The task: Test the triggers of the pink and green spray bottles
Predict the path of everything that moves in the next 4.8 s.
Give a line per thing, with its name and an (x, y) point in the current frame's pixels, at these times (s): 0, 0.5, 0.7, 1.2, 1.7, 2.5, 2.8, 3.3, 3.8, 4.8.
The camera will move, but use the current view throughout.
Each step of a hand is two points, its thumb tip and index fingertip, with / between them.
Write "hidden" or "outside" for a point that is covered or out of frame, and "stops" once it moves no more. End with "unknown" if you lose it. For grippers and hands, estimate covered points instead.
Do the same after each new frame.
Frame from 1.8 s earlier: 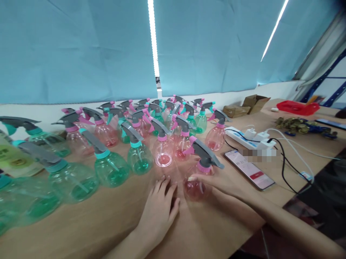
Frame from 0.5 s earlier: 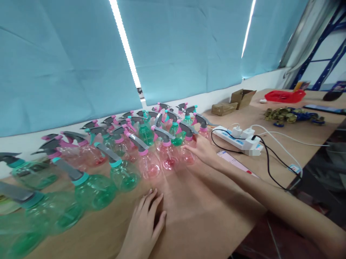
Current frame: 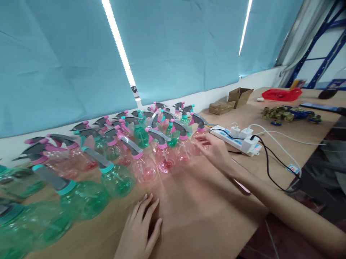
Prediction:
pink spray bottle: (199, 135) (200, 139) (203, 136) (198, 180) (174, 208) (153, 204) (153, 199) stops
left hand: (157, 218)/(159, 201) (156, 215)/(157, 198) (156, 214)/(158, 197) (158, 216)/(158, 200) (149, 231)/(151, 212) (149, 233)/(152, 216) stops
right hand: (194, 143)/(195, 139) (196, 129)/(197, 127) (201, 127)/(201, 125) (196, 174)/(196, 164) (163, 218)/(168, 188) (137, 188)/(145, 192) (135, 182)/(149, 184) (134, 183)/(138, 181) (136, 183)/(137, 180) (135, 181)/(150, 183)

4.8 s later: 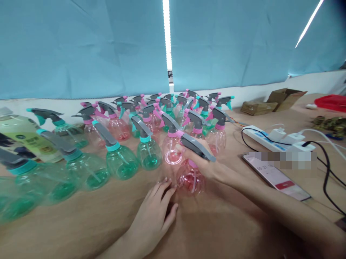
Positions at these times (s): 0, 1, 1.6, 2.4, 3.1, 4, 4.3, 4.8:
right hand: (179, 149)/(191, 155) (178, 152)/(178, 150) (179, 152)/(187, 156) (179, 151)/(193, 156) (179, 152)/(187, 156) (179, 151)/(192, 157) (178, 153)/(189, 157) (178, 152)/(180, 153)

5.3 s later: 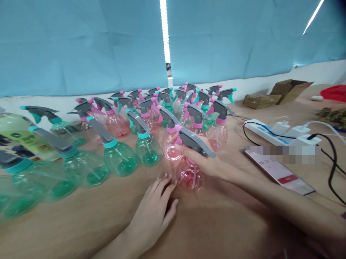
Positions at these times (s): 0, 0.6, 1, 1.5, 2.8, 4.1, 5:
pink spray bottle: (190, 168) (192, 168) (190, 168) (193, 168) (229, 127) (239, 130) (239, 130)
right hand: (177, 148)/(184, 150) (177, 147)/(192, 153) (176, 149)/(182, 150) (178, 160)/(186, 156) (235, 114)/(236, 118) (54, 240)/(71, 236) outside

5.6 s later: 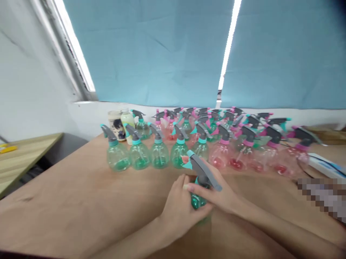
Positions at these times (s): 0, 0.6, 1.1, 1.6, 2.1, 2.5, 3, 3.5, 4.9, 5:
green spray bottle: (201, 194) (228, 180) (235, 167) (237, 165) (237, 167) (238, 167) (241, 167) (240, 167) (243, 167) (243, 166)
left hand: (208, 202)/(202, 189) (224, 205)/(215, 173) (210, 194)/(210, 177) stops
right hand: (187, 185)/(186, 163) (216, 160)/(216, 159) (224, 150)/(228, 159) (224, 152)/(219, 149) (223, 153)/(218, 150) (224, 152)/(220, 150) (225, 151)/(232, 156) (224, 153)/(221, 150) (226, 151)/(235, 157) (227, 151)/(238, 158)

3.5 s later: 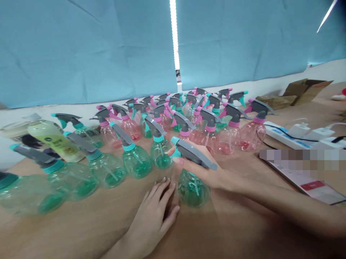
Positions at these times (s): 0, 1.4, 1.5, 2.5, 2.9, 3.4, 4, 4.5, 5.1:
right hand: (175, 161)/(173, 158) (176, 160)/(190, 164) (177, 160)/(192, 166) (181, 170)/(164, 154) (184, 170)/(175, 167) (177, 162)/(184, 167) (180, 166)/(166, 154) (182, 167)/(167, 155) (177, 163)/(181, 163)

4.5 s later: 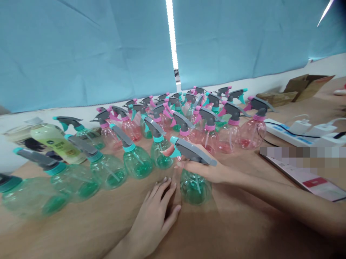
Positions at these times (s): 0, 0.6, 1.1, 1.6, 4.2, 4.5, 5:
green spray bottle: (195, 178) (196, 179) (192, 179) (192, 180) (14, 209) stops
green spray bottle: (31, 195) (31, 195) (31, 195) (31, 195) outside (122, 230) (191, 196)
left hand: (177, 206)/(177, 186) (177, 205)/(177, 186) (177, 206)/(178, 185) (192, 209)/(184, 181) unknown
right hand: (181, 166)/(166, 155) (177, 163)/(180, 163) (176, 165)/(171, 157) (173, 165)/(169, 154) outside outside/(83, 199) (170, 184)/(168, 171)

